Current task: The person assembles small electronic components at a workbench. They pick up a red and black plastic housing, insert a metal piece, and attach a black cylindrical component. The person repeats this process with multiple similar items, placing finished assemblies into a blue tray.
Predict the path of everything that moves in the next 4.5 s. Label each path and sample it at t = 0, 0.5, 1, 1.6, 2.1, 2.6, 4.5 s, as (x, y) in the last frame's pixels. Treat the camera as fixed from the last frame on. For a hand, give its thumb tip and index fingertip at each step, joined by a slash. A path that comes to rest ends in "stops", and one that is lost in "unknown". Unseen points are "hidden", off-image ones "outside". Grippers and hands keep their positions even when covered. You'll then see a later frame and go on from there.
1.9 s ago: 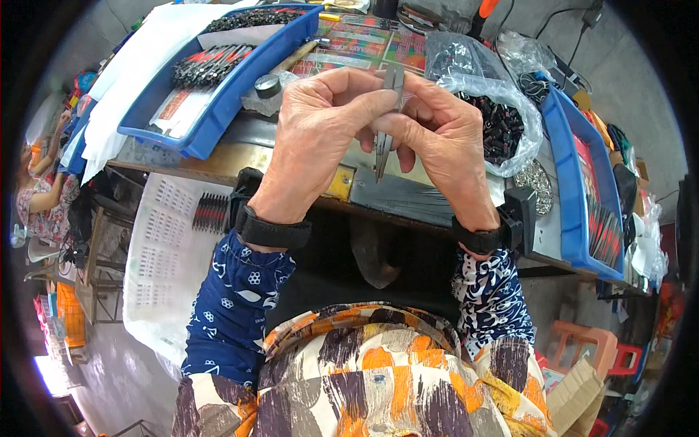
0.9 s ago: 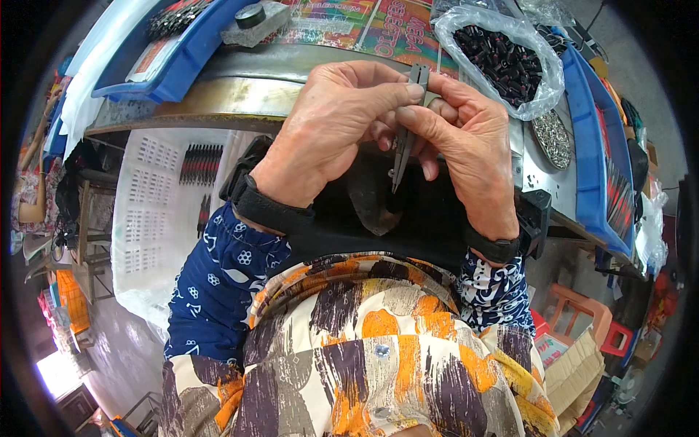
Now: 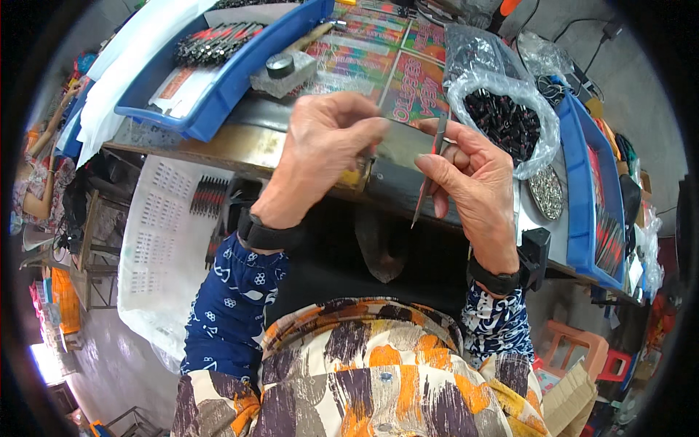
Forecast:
red and grey compass leg with needle tip: (429, 172) (381, 112) (311, 79) (257, 60) (275, 47) (278, 46) (293, 52)
small hammer with wooden handle: (309, 37) (309, 37) (309, 37) (309, 37) (309, 37) (315, 33) outside
left hand: (386, 121)/(383, 120) (312, 117)/(310, 108) (314, 102)/(316, 95) (261, 70)/(258, 65) (280, 56)/(280, 50) (282, 55)/(281, 49) (294, 60)/(289, 54)
right hand: (420, 154)/(421, 127) (372, 107)/(373, 106) (299, 85)/(296, 73) (277, 98)/(298, 53) (299, 81)/(301, 60) (303, 59)/(305, 54) outside

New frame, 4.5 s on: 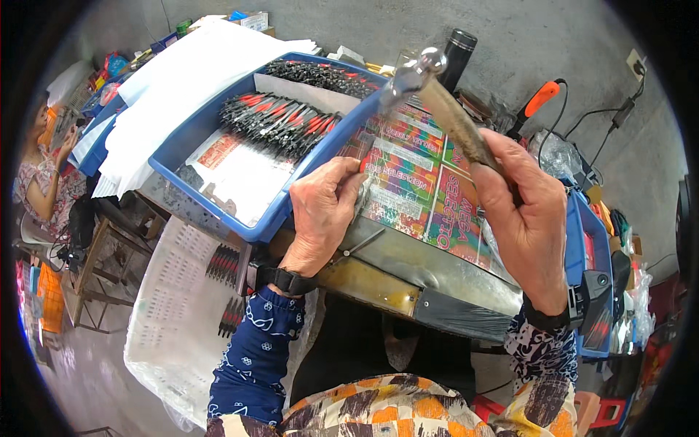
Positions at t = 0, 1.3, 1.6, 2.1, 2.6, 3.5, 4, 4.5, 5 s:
red and grey compass leg with needle tip: (362, 166) (359, 165) (339, 147) (321, 167) (321, 185) (390, 242) (445, 282) (464, 304) (467, 311)
red and grey compass leg with thumbscrew: (357, 246) (357, 246) (357, 246) (357, 246) (356, 248) (476, 276) (515, 302) (500, 323) (493, 325)
small hammer with wooden handle: (457, 122) (435, 129) (404, 138) (373, 152) stops
left hand: (361, 175)/(357, 168) (358, 174)/(355, 167) (346, 162)/(344, 153) (333, 183)/(328, 169) (329, 198)/(328, 187) (397, 240)/(395, 236) (453, 277)/(451, 267) (467, 306)/(466, 299) (471, 311)/(472, 304)
right hand: (474, 168)/(477, 135) (462, 161)/(452, 149) (421, 148)/(419, 141) (364, 144)/(379, 132) (374, 235)/(369, 231) (472, 273)/(456, 263) (499, 287)/(495, 273) (487, 297)/(476, 282) (481, 305)/(470, 290)

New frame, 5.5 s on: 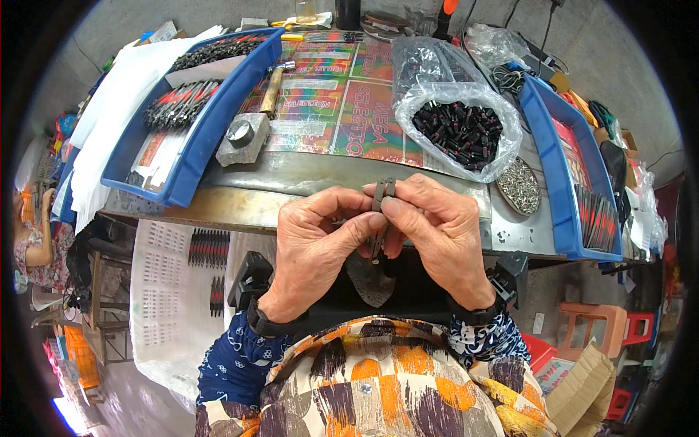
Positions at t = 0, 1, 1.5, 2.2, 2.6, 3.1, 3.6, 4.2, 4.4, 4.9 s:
red and grey compass leg with needle tip: (375, 216) (377, 221) (379, 260) (376, 245) (387, 262) (386, 242) (387, 239) (388, 237) (394, 216) (365, 220)
red and grey compass leg with thumbscrew: (382, 221) (382, 225) (384, 265) (377, 249) (394, 271) (384, 259) (377, 262) (377, 259) (391, 230) (379, 225)
left hand: (377, 216)/(380, 207) (379, 219)/(382, 215) (389, 250)/(389, 245) (384, 234)/(389, 224) (386, 239)/(406, 244) (390, 228)/(398, 225) (391, 229)/(398, 227) (393, 230)/(402, 220) (401, 225)/(400, 202) (371, 218)/(374, 201)
right hand: (386, 205)/(374, 197) (387, 207)/(375, 203) (403, 219)/(391, 215) (394, 212)/(392, 202) (411, 234)/(403, 216) (412, 211)/(406, 195) (418, 203)/(408, 188) (417, 202)/(408, 186) (410, 199)/(405, 189) (386, 208)/(386, 191)

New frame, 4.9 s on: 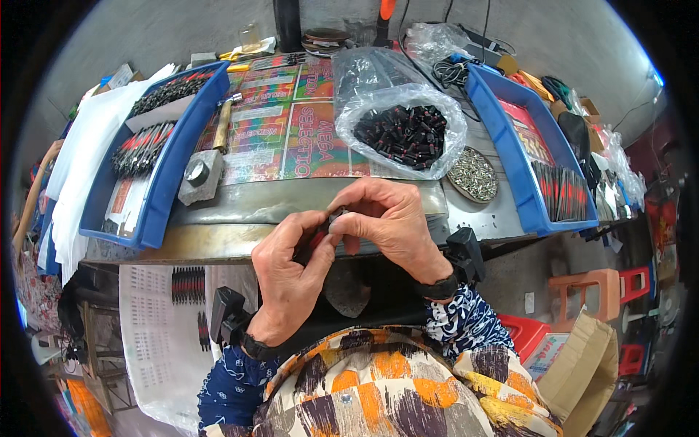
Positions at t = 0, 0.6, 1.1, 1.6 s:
red and grey compass leg with needle tip: (317, 238) (309, 237) (304, 231) (313, 247)
red and grey compass leg with thumbscrew: (320, 241) (312, 241) (307, 234) (316, 251)
right hand: (332, 224)/(331, 208) (431, 145)/(427, 134) (423, 143)/(420, 140) (412, 179)/(405, 163)

